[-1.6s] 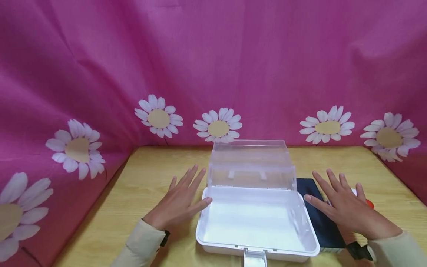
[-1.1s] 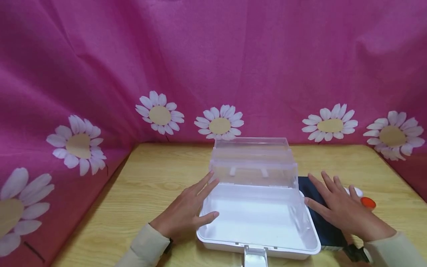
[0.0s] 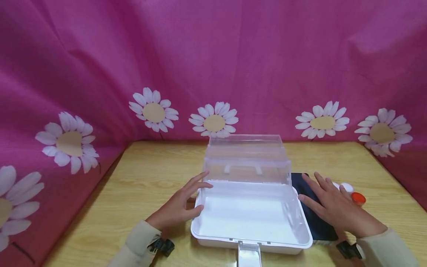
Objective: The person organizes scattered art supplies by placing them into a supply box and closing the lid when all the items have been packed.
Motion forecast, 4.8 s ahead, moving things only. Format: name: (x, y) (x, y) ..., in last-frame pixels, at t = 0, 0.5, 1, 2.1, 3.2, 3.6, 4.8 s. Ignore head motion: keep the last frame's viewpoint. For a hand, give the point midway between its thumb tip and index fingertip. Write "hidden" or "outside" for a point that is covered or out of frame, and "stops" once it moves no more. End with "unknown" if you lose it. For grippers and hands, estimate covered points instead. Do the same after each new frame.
left hand: (212, 194) (211, 194) (211, 194) (207, 192) (206, 192) (205, 191) (208, 186)

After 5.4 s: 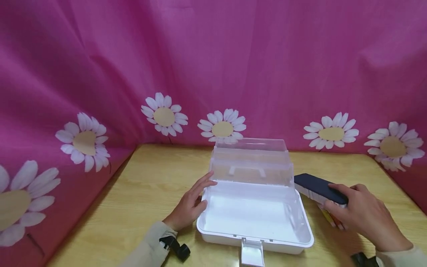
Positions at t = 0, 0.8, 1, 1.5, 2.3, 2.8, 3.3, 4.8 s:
dark-lidded paint palette case: (321, 191) (322, 189) (323, 185) (328, 176) (331, 164) (328, 165) (321, 166) (280, 198)
right hand: (324, 193) (325, 191) (326, 187) (333, 178) (338, 170) (336, 170) (328, 172) (297, 201)

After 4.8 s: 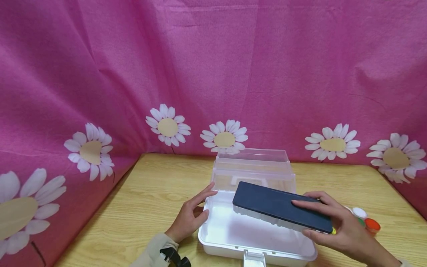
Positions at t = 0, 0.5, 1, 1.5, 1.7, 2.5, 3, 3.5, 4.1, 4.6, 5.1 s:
dark-lidded paint palette case: (282, 208) (278, 214) (271, 225) (264, 226) (262, 228) (256, 225) stops
right hand: (299, 211) (295, 215) (288, 225) (278, 228) (275, 229) (267, 221) (268, 224) (274, 221) (279, 220) stops

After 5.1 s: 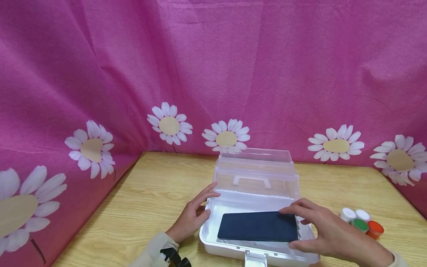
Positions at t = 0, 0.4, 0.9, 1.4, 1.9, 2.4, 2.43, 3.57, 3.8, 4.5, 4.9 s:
right hand: (283, 223) (283, 225) (286, 231) (284, 232) (285, 233) (287, 230) (287, 230) (287, 228) (288, 227) (312, 209) (322, 210)

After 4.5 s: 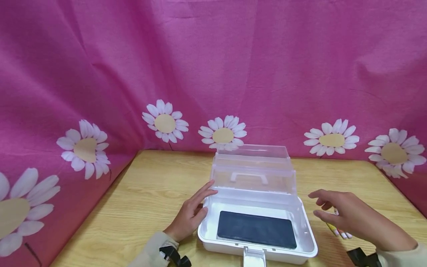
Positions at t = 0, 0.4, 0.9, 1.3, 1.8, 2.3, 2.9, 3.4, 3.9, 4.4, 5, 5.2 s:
yellow paint tube: (331, 226) (331, 226) (331, 226) (331, 226) (328, 223) (326, 221) (323, 214) (317, 203) (308, 195) (290, 192) (286, 192) (286, 193)
right hand: (308, 205) (318, 205) (322, 213) (322, 218) (326, 220) (328, 218) (323, 215) (317, 204) (308, 195) (291, 193) (287, 193) (285, 194)

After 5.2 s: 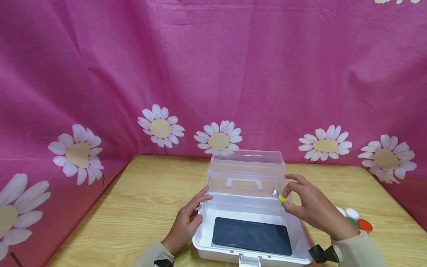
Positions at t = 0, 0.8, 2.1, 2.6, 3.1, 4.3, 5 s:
yellow paint tube: (282, 198) (278, 204) (275, 208) stops
right hand: (281, 199) (281, 204) (288, 202) (302, 199) (319, 206) (330, 220) (330, 224)

